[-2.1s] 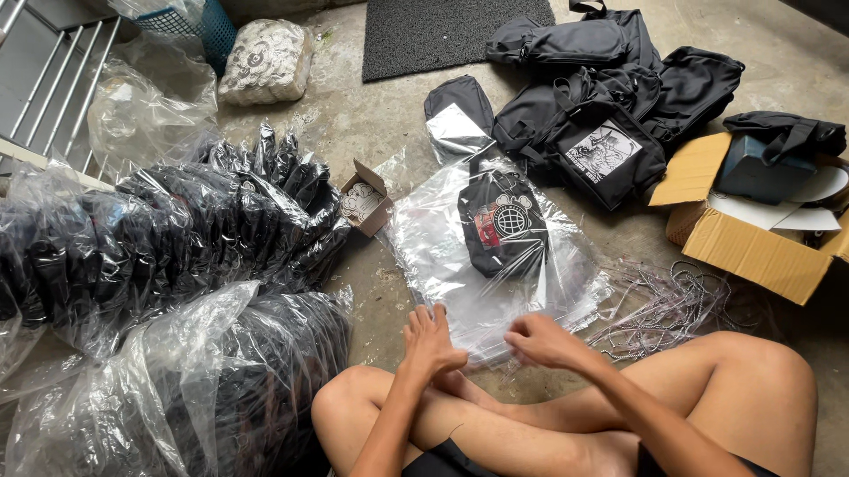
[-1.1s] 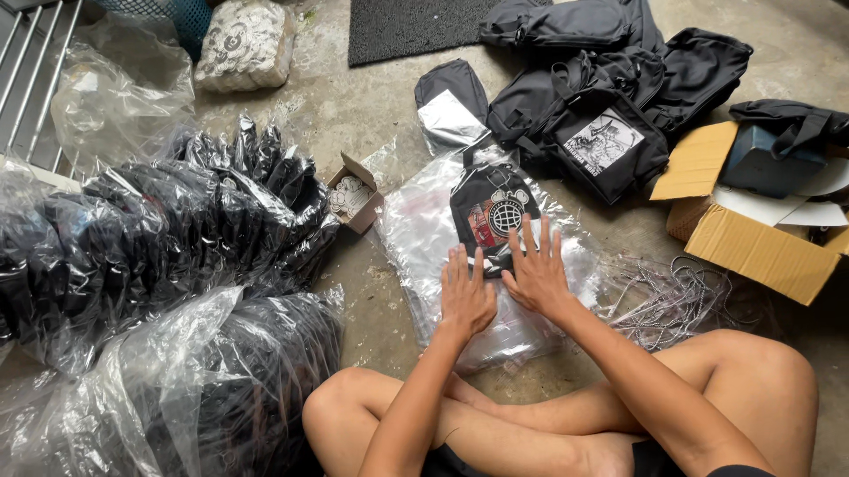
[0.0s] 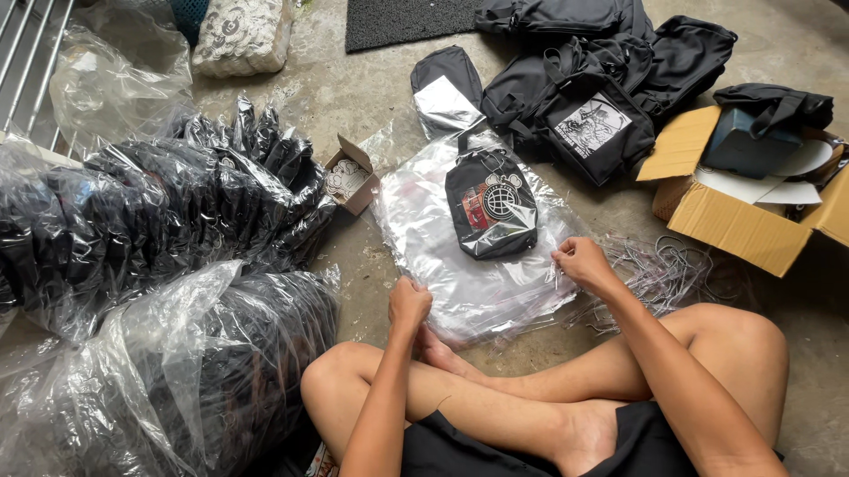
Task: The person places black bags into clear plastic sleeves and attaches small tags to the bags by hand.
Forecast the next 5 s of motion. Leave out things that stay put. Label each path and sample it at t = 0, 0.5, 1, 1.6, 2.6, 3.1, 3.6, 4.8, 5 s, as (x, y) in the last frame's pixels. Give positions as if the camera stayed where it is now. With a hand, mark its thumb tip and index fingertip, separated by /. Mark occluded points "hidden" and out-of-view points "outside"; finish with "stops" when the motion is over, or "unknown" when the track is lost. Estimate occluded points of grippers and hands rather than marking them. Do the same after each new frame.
black pouch with globe and cartoon print: (491, 203) (491, 203) (491, 203) (491, 203) (481, 169) (457, 215) stops
clear plastic sleeve: (483, 233) (488, 240) (489, 237) (484, 242) (507, 146) (458, 217) stops
thin adhesive backing strip: hidden hidden hidden hidden hidden hidden hidden (435, 307) (455, 310)
left hand: (423, 288)/(418, 292) (448, 293)/(436, 298) (457, 290)/(455, 299) (455, 257)/(455, 262) (444, 227)/(484, 247) (429, 264)/(408, 265) (430, 298)/(434, 297) (433, 307)/(439, 307) (434, 305)/(439, 305)
right hand: (553, 257)/(555, 260) (553, 240)/(551, 249) (554, 240)/(556, 242) (505, 303)/(515, 254) (535, 96)/(547, 107) (507, 316)/(509, 317) (458, 302)/(460, 301) (447, 322)/(446, 311) (476, 322)/(474, 314)

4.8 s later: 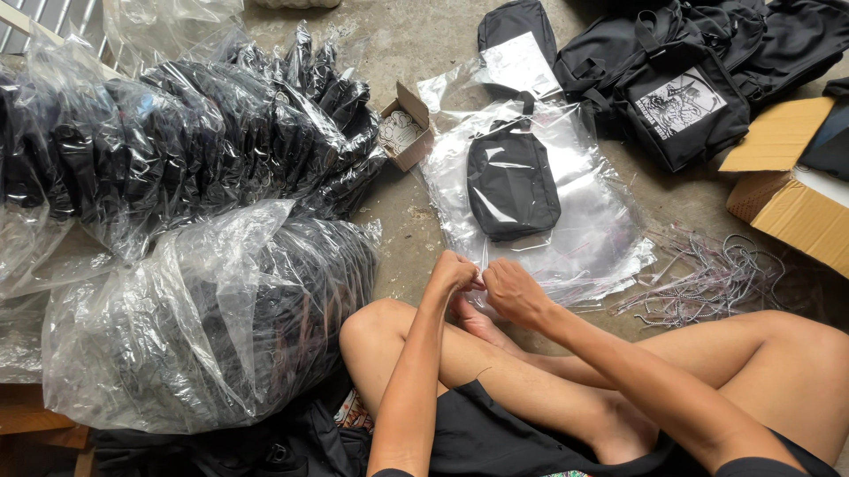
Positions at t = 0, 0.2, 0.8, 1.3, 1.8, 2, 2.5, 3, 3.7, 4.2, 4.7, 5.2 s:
clear plastic sleeve: (517, 193) (520, 194) (522, 195) (530, 195) (529, 197) (531, 196) (531, 190) (531, 183) (534, 190) (535, 188) (532, 185) (537, 167)
thin adhesive backing strip: (480, 277) (502, 283) (809, 314) hidden hidden hidden hidden hidden hidden hidden hidden hidden
left hand: (477, 277)/(483, 277) (479, 275)/(484, 276) (471, 273)/(472, 268) (460, 265)/(472, 250) (471, 271)/(509, 254) (470, 269)/(506, 253) (496, 295)/(521, 244) (497, 263)/(507, 240) (507, 279)/(520, 274) (503, 279)/(502, 279) (493, 259)/(483, 260) (481, 212)/(476, 219)
right hand: (491, 294)/(492, 283) (522, 298)/(521, 289) outside (735, 252)/(725, 251) (629, 254)/(597, 243) (626, 248)/(607, 242) (619, 226)/(613, 223) (626, 195)/(618, 206) (628, 233)/(627, 224) (625, 252)/(621, 249) (620, 225)/(624, 231) (636, 180)/(633, 187)

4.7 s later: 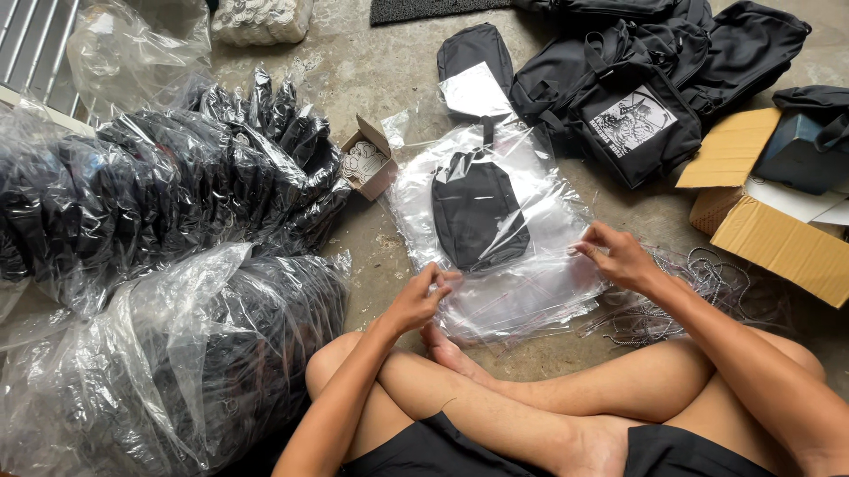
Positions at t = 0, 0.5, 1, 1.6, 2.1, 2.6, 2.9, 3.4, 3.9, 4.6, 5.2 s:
clear plastic sleeve: (487, 211) (485, 195) (487, 195) (486, 199) (493, 194) (493, 188) (496, 191) (495, 195) (495, 197) (496, 194) (489, 207)
left hand: (451, 288)/(441, 289) (432, 242)/(429, 250) (427, 229)/(423, 235) (423, 238)/(423, 240) (425, 232)/(427, 227) (431, 228)/(435, 215) (436, 229)/(436, 221) (429, 228)/(414, 217) (494, 258)/(479, 220) (494, 257)/(487, 240) (369, 192)/(430, 216)
right hand: (578, 245)/(582, 251) (583, 203)/(583, 209) (582, 203)/(581, 208) (581, 203)/(580, 208) (570, 209)/(573, 215) (566, 220)/(572, 226) (562, 231)/(569, 237) (564, 235)/(573, 225) (510, 241)/(545, 209) (511, 242)/(526, 267) (542, 259)/(524, 253)

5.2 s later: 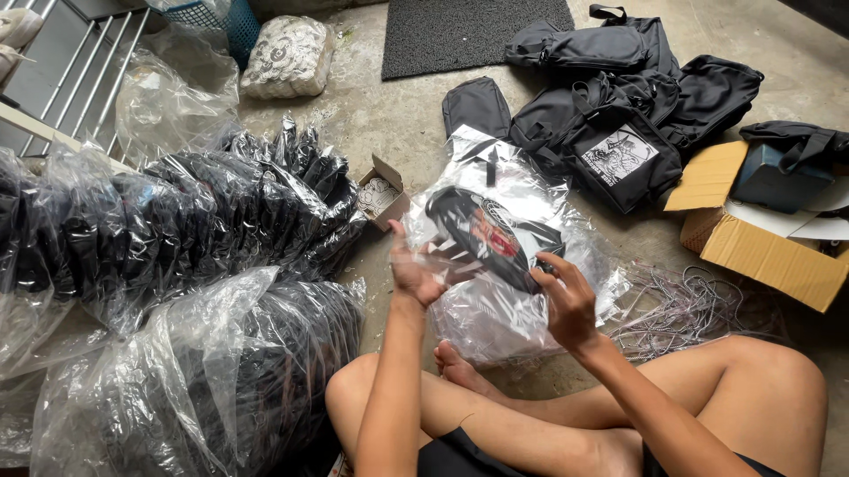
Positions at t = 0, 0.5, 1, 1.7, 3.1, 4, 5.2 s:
black pouch with globe and cartoon print: (495, 238) (502, 280) (495, 291) (504, 381) outside outside hidden
clear plastic sleeve: (497, 228) (501, 299) (493, 314) (506, 399) outside outside hidden
left hand: (391, 216)/(445, 237) (457, 287)/(457, 267) (390, 266)/(435, 254) (497, 265)/(506, 262) (217, 328)/(223, 315) (314, 310)/(315, 295) (478, 300)/(465, 266)
right hand: (547, 275)/(531, 270) (582, 268)/(549, 276) (562, 271)/(558, 271) (561, 351)/(555, 333) outside (424, 255)/(441, 244) (585, 309)/(587, 291)

